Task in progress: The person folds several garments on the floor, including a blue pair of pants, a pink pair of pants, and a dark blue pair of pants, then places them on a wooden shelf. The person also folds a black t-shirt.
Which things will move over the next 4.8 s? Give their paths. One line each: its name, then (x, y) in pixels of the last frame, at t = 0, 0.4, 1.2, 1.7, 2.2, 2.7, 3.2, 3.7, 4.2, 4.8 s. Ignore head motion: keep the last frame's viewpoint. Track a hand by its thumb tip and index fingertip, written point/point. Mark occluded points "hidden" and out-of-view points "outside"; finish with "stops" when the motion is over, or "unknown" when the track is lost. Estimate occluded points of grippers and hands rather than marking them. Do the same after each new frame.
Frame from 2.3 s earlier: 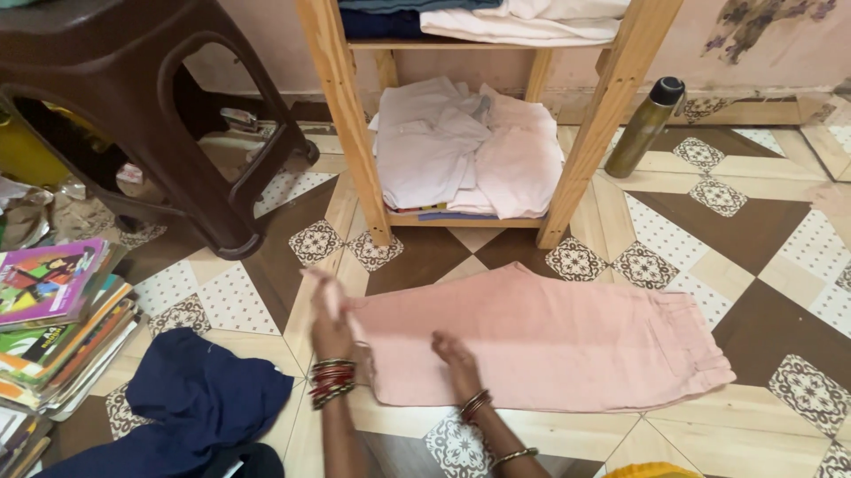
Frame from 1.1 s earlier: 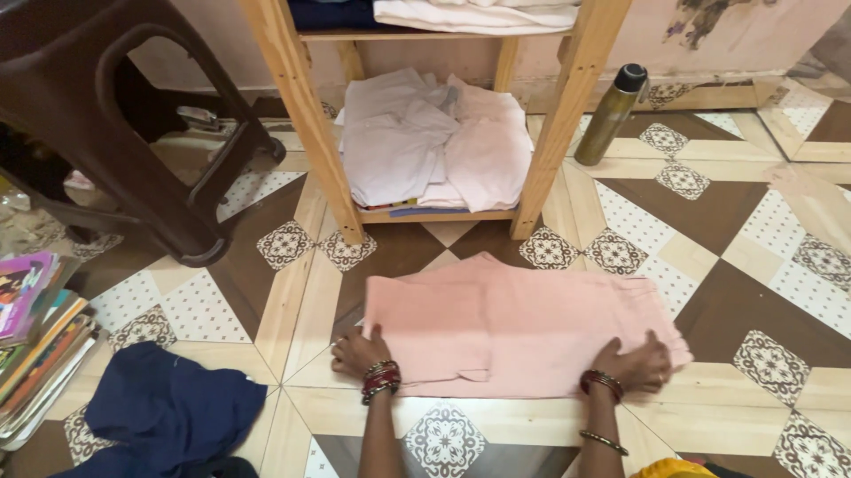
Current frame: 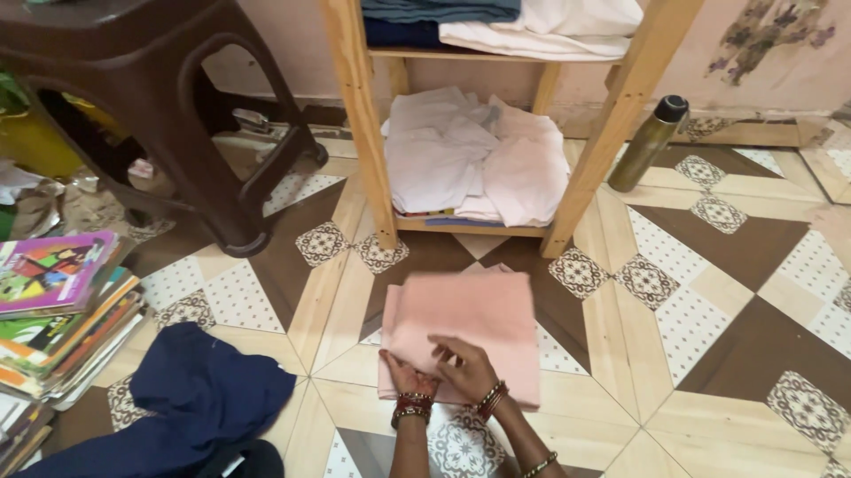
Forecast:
pink pants: (463, 336) (450, 338) (452, 340) (461, 349) (513, 311) outside outside outside outside outside
left hand: (382, 346)/(416, 331) (389, 340)/(404, 333) (402, 350)/(375, 354) (413, 342)/(409, 350) (444, 292)/(440, 256) outside outside outside outside outside
right hand: (444, 359)/(438, 332) (499, 350)/(509, 326) (505, 353)/(528, 337) (505, 356)/(518, 336) (560, 285)/(564, 253) outside outside outside (611, 4)/outside outside

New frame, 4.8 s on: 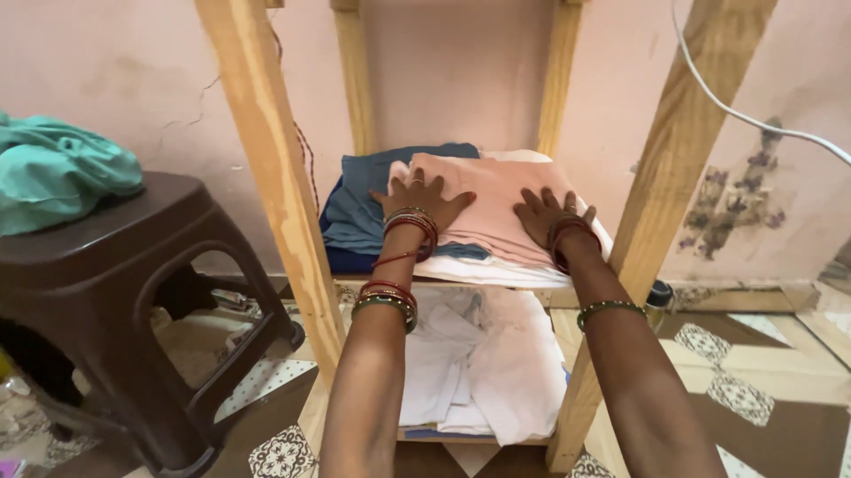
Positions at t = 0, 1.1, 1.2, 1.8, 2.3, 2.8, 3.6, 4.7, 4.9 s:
pink pants: (489, 202) (498, 310) stops
left hand: (474, 197)/(438, 176) outside outside outside outside outside outside outside outside
right hand: (517, 210)/(526, 191) outside outside outside outside outside outside outside outside

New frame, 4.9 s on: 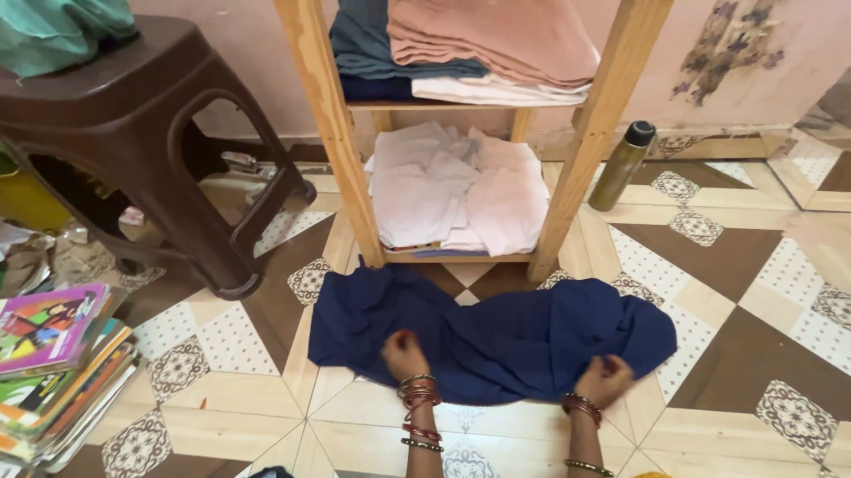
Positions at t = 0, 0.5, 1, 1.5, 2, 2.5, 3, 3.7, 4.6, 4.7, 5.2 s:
navy blue pants: (485, 340) (490, 344) (490, 343) (535, 352) (537, 355) (541, 364) (560, 362) (545, 349) (530, 339) (522, 341) (505, 363)
left hand: (409, 331)/(399, 332) (390, 344)/(395, 339) (345, 352)/(351, 363) (378, 359)/(379, 353) (315, 379)/(304, 391) (418, 362)/(381, 354) (424, 360)/(388, 348) (392, 297)/(384, 298) (395, 340)/(360, 333) (381, 335)/(346, 327) (502, 370)/(493, 342)
right hand: (597, 356)/(615, 357) (583, 338)/(584, 338) (543, 362)/(565, 352) (574, 363)/(593, 354) (540, 372)/(567, 350) (525, 376)/(563, 362) (552, 348)/(567, 337) (540, 346)/(538, 333) (522, 281)/(517, 266) (543, 284)/(539, 274) (617, 379)/(636, 381)

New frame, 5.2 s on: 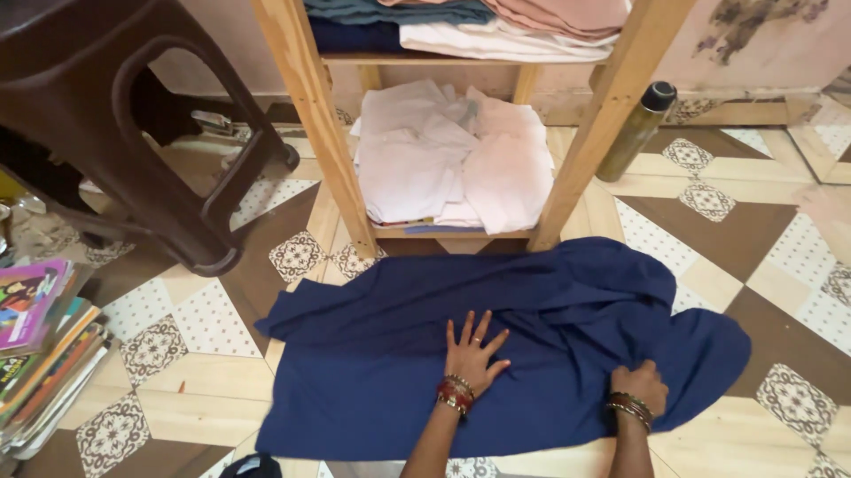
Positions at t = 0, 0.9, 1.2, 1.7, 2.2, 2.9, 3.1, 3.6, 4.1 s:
navy blue pants: (505, 352) (435, 359) (494, 351) (497, 351) (526, 356) (524, 349) (542, 348) (547, 364) (547, 359)
left hand: (502, 358)/(492, 328) (572, 443)/(570, 402) (572, 435)/(571, 390) (534, 366)/(518, 362) (472, 366)/(459, 342) (419, 348)/(393, 334) (415, 338)/(403, 325) (384, 372)/(345, 358) (413, 345)/(378, 330)
right hand: (621, 365)/(641, 367) (571, 347)/(569, 348) (696, 278)/(754, 253) (615, 352)/(651, 342) (598, 352)/(642, 348) (618, 375)/(656, 376) (627, 383)/(664, 368) (566, 368)/(599, 350) (542, 326)/(572, 314)

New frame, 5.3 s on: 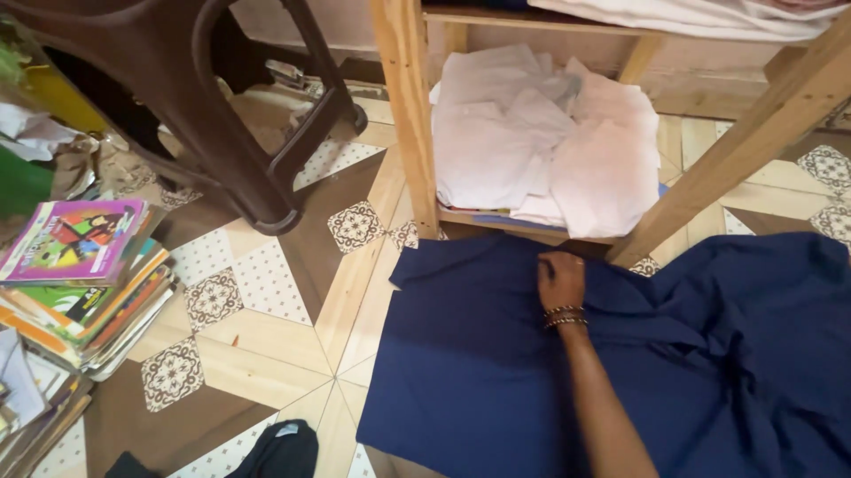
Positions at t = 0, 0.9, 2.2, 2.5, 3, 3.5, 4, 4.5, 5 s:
navy blue pants: (612, 365) (624, 382) (636, 390) (629, 362) (643, 379) stops
left hand: (522, 331)/(524, 335) (477, 294)/(468, 289) (466, 345)/(425, 326) (435, 294)/(421, 288) (381, 341)/(383, 347) (373, 373)/(357, 362) (385, 384)/(361, 380) (398, 349)/(383, 341) (381, 381)/(369, 374)
right hand: (540, 262)/(543, 251) (495, 339)/(489, 325) (596, 377)/(618, 346) (612, 342)/(622, 318) (617, 413)/(617, 396) (609, 440)/(606, 429) (598, 437)/(601, 429) (603, 438)/(600, 430) (604, 446)/(601, 433)

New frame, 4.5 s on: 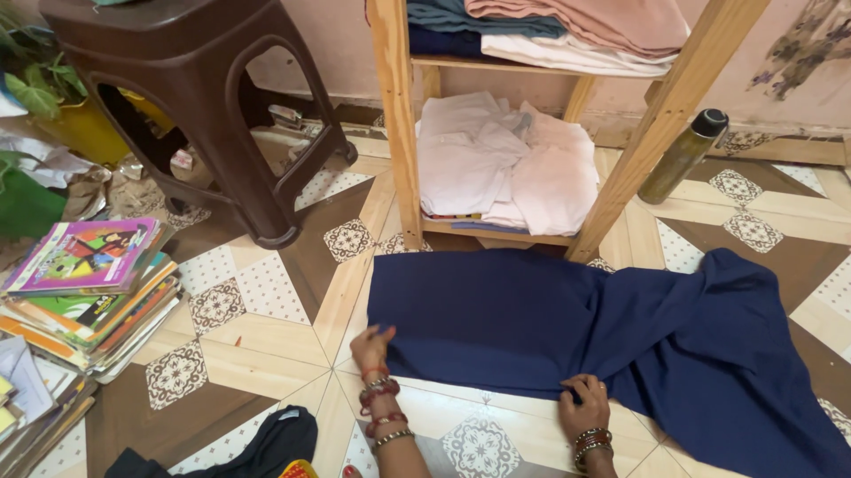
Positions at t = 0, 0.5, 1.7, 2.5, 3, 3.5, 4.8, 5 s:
navy blue pants: (592, 337) (594, 337) (616, 311) (605, 324) (596, 317) (592, 315) (534, 318) (527, 320)
left hand: (393, 328)/(380, 324) (378, 357)/(368, 351) (350, 264)/(339, 249) (402, 385)/(392, 392) (367, 349)/(373, 358) (336, 250)/(344, 257) (431, 295)/(428, 303) (518, 336)/(507, 314)
right hand: (568, 391)/(565, 385) (569, 397)/(566, 387) (695, 331)/(688, 313) (641, 337)/(629, 321) (620, 312)/(609, 298) (660, 328)/(652, 314) (551, 382)/(545, 374) (536, 380)/(534, 370)

